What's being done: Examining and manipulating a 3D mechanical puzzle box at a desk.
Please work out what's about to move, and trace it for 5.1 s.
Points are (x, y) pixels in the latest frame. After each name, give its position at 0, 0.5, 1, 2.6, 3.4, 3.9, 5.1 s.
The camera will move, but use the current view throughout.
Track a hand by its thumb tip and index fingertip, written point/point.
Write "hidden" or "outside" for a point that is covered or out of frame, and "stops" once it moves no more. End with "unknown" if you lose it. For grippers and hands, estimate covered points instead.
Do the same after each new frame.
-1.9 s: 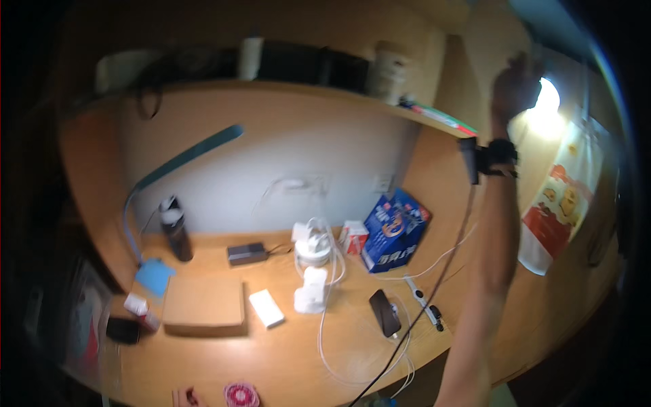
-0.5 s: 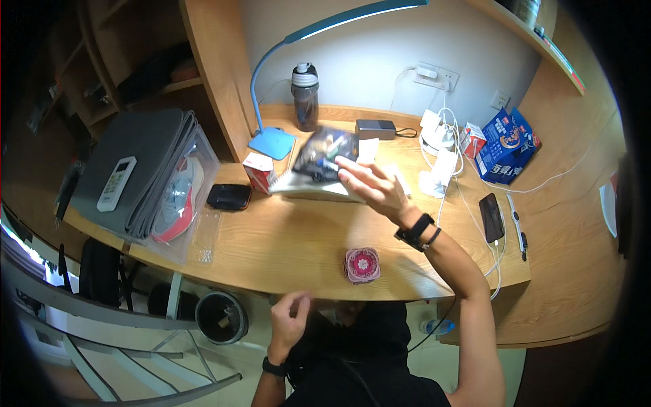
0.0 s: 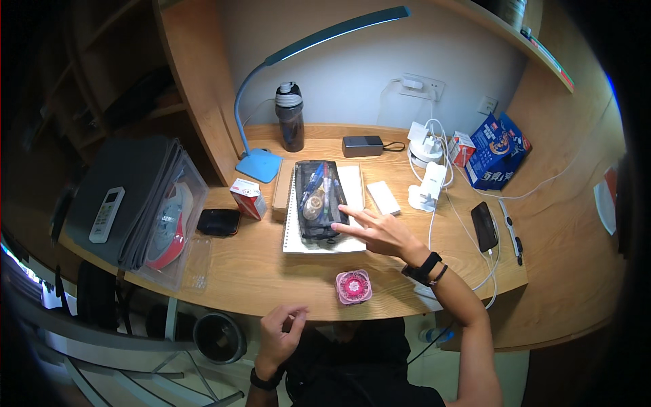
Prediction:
black mesh pencil case: (319, 200) (319, 200) (318, 198) (314, 208) (319, 203) (318, 204) (213, 284)
left hand: (303, 312)/(305, 307) (306, 290)/(308, 284) (311, 239)/(317, 223) (282, 246)/(285, 240) (301, 227)/(301, 217) (319, 236)/(318, 214) (196, 318)/(192, 311)
right hand: (363, 233)/(336, 222) (377, 243)/(369, 224) (336, 249)/(347, 245) (350, 201)/(353, 199) (344, 222)/(334, 211) (333, 223)/(331, 211) (371, 247)/(374, 249)

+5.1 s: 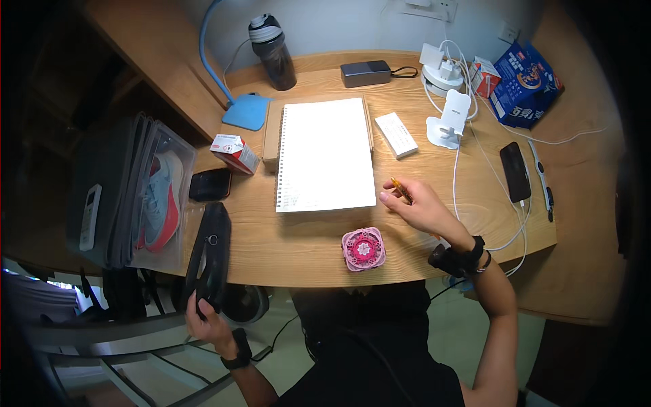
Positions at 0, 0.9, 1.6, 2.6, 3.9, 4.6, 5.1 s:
spiral notebook with translucent cover: (325, 155) (325, 155) (335, 220) (341, 226) stops
black mesh pencil case: (209, 258) (229, 239) (229, 239) hidden hidden hidden hidden
orange pen: (401, 190) (411, 202) (412, 278) (414, 273) (423, 230) (447, 261) (423, 277)
pink mechanical puzzle box: (363, 249) (401, 212) (433, 179) stops
left hand: (197, 299)/(193, 291) (328, 245)/(332, 223) (332, 287)/(343, 272) (239, 306)/(219, 306) (376, 281)/(375, 269) (378, 283)/(376, 276) (385, 293)/(388, 286)
right hand: (381, 194)/(386, 195) (397, 235)/(401, 193) (402, 285)/(398, 266) (398, 274)/(399, 255) (417, 249)/(424, 254) (435, 260)/(446, 241) (398, 282)/(390, 274)

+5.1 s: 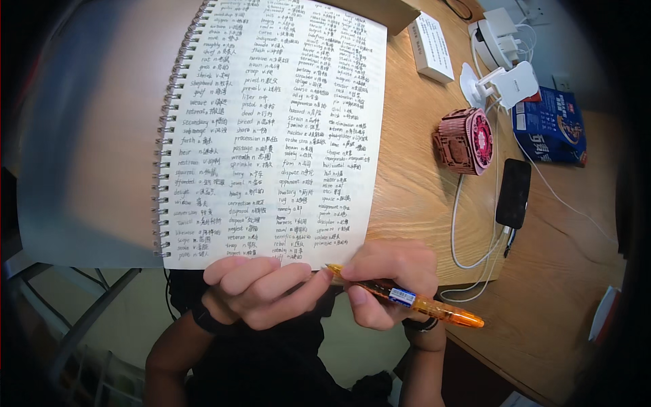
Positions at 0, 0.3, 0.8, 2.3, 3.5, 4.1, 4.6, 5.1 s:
orange pen: (405, 297) (411, 301) (406, 315) (411, 308) (414, 305) (416, 303) (415, 307) (418, 302)
left hand: (310, 283)/(324, 278) (323, 288)/(329, 278) (329, 297)/(326, 274) stops
right hand: (347, 283)/(346, 270) (351, 283)/(357, 273) (340, 291)/(350, 281) (345, 282)/(354, 277) (347, 281)/(357, 276) (349, 279)/(367, 275) (354, 278)/(363, 274) (359, 274)/(367, 272)

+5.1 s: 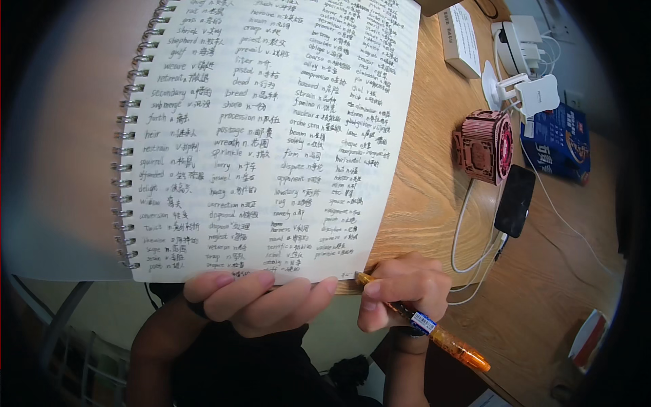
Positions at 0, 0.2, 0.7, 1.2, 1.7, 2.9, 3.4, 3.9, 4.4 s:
orange pen: (422, 322) (423, 323) (423, 324) (424, 324) (422, 325) (475, 271) (434, 224) (428, 204) (421, 202)
left hand: (324, 300)/(324, 282) (322, 297)/(324, 282) (320, 299)/(324, 282) (319, 297)/(324, 283) (318, 297)/(324, 281) (313, 294)/(321, 283) (299, 267)/(324, 261) (298, 267)/(314, 260) (296, 261)/(315, 256)
right hand: (359, 284)/(370, 286) (359, 283)/(369, 286) (355, 286)/(368, 288) (355, 287)/(372, 288) (354, 291)/(367, 289) (476, 258)/(469, 224) (421, 228)/(439, 179) (414, 199)/(439, 157) (400, 241)/(430, 225)

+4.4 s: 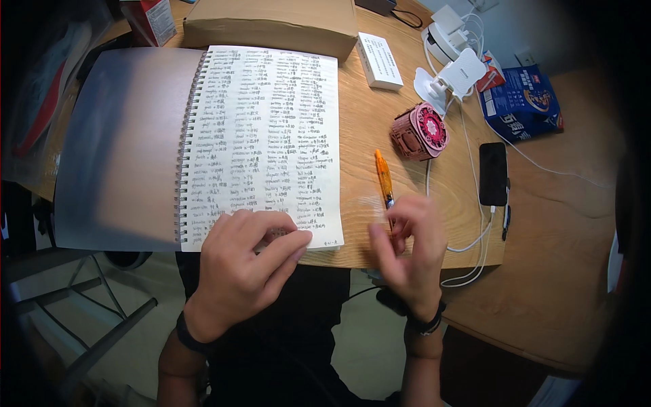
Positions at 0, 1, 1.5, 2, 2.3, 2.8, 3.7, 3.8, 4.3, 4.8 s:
left hand: (293, 247)/(303, 236) (298, 256)/(304, 249) (300, 257)/(307, 244) (297, 265)/(315, 251) (295, 265)/(314, 252) (300, 265)/(315, 258) (296, 270)/(316, 261) stops
right hand: (374, 225)/(388, 204) (350, 252)/(363, 246) (335, 257)/(338, 242) (338, 251)/(346, 249) (335, 258)/(346, 256) (331, 261)/(349, 262) (332, 261)/(332, 246) (334, 259)/(335, 244) (334, 262)/(339, 238) (332, 257)/(343, 236)

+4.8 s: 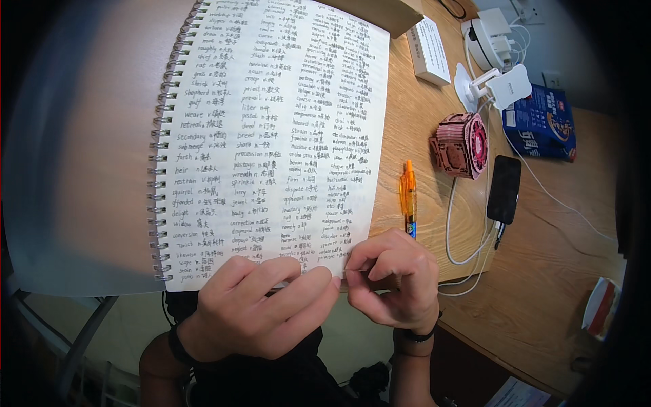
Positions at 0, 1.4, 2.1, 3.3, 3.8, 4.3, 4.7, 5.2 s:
left hand: (307, 292)/(329, 287) (298, 286)/(327, 272) (302, 282)/(329, 269) (309, 286)/(333, 267) (308, 284)/(335, 266) (295, 284)/(331, 267) (299, 284)/(331, 267) (314, 277)/(335, 271)
right hand: (344, 275)/(369, 265) (337, 286)/(347, 267) (336, 272)/(356, 260) (341, 275)/(369, 269) (352, 273)/(379, 268) (344, 284)/(380, 267) (357, 284)/(385, 280) (350, 276)/(386, 267)

